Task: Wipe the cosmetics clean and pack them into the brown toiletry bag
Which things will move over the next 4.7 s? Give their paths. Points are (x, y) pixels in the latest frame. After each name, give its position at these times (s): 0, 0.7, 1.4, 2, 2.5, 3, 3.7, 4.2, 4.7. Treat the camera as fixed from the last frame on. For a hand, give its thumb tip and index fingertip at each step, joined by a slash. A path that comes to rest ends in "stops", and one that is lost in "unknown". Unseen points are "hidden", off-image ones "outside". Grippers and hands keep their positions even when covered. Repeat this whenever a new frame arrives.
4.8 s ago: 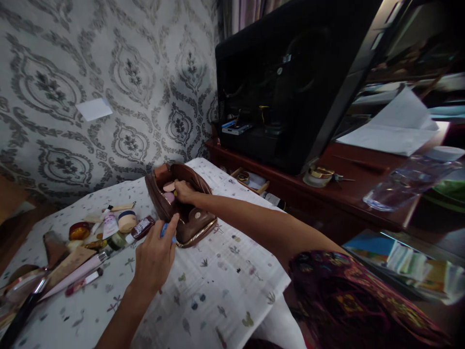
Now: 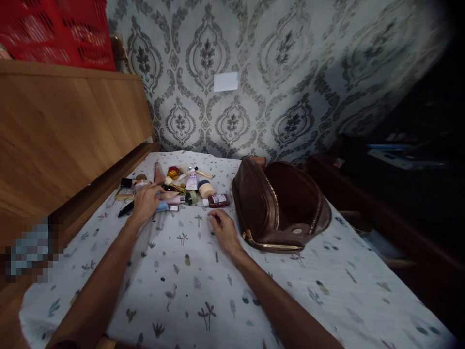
blue cleaning cloth: (161, 207) (146, 223) (159, 211) (171, 199) (190, 226) (200, 222) (191, 225) (184, 227) (194, 223)
black bottle with silver cap: (171, 188) (171, 188) (175, 190) (178, 173) (208, 209) (210, 223) (201, 216) (204, 219) (206, 223)
beige cosmetic tube: (164, 196) (156, 220) (149, 217) stops
left hand: (155, 196)/(164, 193) (153, 201)/(157, 201) (166, 189)/(172, 190) (185, 181)/(178, 177) (198, 201)/(191, 201) (206, 218)/(203, 215) unknown
right hand: (212, 217)/(207, 217) (211, 217)/(207, 217) (212, 219)/(207, 218) (211, 217)/(208, 215) (221, 209)/(218, 215) (203, 221)/(204, 221) (212, 215)/(212, 213) (212, 213)/(213, 219) (203, 221)/(207, 221)

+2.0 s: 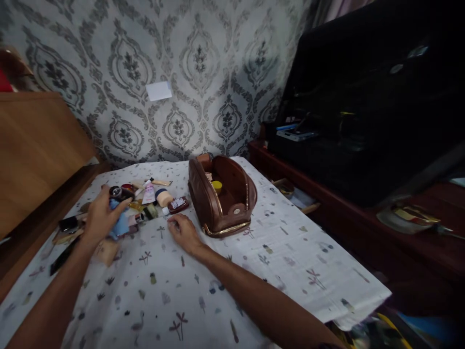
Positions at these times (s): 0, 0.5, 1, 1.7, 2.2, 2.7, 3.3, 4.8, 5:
blue cleaning cloth: (119, 222) (147, 242) (159, 234) (150, 240) (142, 245) (154, 237) (142, 251) (140, 242) (143, 244)
black bottle with silver cap: (119, 193) (160, 219) (167, 232) (156, 228) (159, 230) (163, 233) (154, 236) (155, 226) (151, 228)
left hand: (131, 198)/(124, 196) (148, 215)/(145, 216) (163, 228)/(162, 225) unknown
right hand: (170, 224)/(167, 223) (171, 215)/(174, 220) (158, 233)/(162, 232) (164, 224)/(167, 221) (165, 222)/(170, 226) (159, 232)/(165, 230) (161, 228)/(165, 226) (162, 226)/(166, 221) (154, 233)/(157, 224)

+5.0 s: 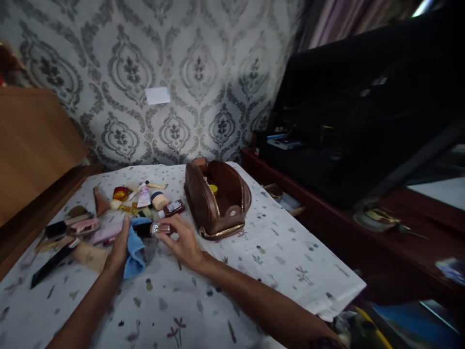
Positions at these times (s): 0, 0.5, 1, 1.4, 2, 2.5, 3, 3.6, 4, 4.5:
blue cleaning cloth: (139, 248) (146, 252) (153, 257) (159, 255) (162, 254) stops
black bottle with silver cap: (151, 230) (207, 214) (236, 152) (234, 155) (227, 167) (224, 164) stops
right hand: (154, 235)/(156, 226) (172, 224)/(172, 211) (220, 146)/(221, 139) (222, 150)/(219, 144) (214, 167)/(210, 166) (216, 166)/(212, 165) (216, 166)/(215, 170) (213, 168)/(214, 173) (214, 184)/(211, 172) (212, 187)/(211, 183)

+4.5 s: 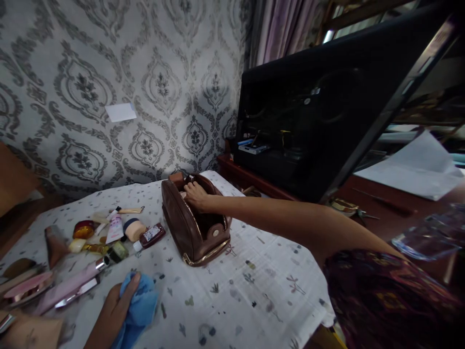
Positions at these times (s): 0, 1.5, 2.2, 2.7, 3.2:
right hand: (191, 204)/(189, 199) (191, 202)/(189, 203) (187, 171)/(184, 172) (194, 204)/(192, 203) (191, 204)/(188, 200)

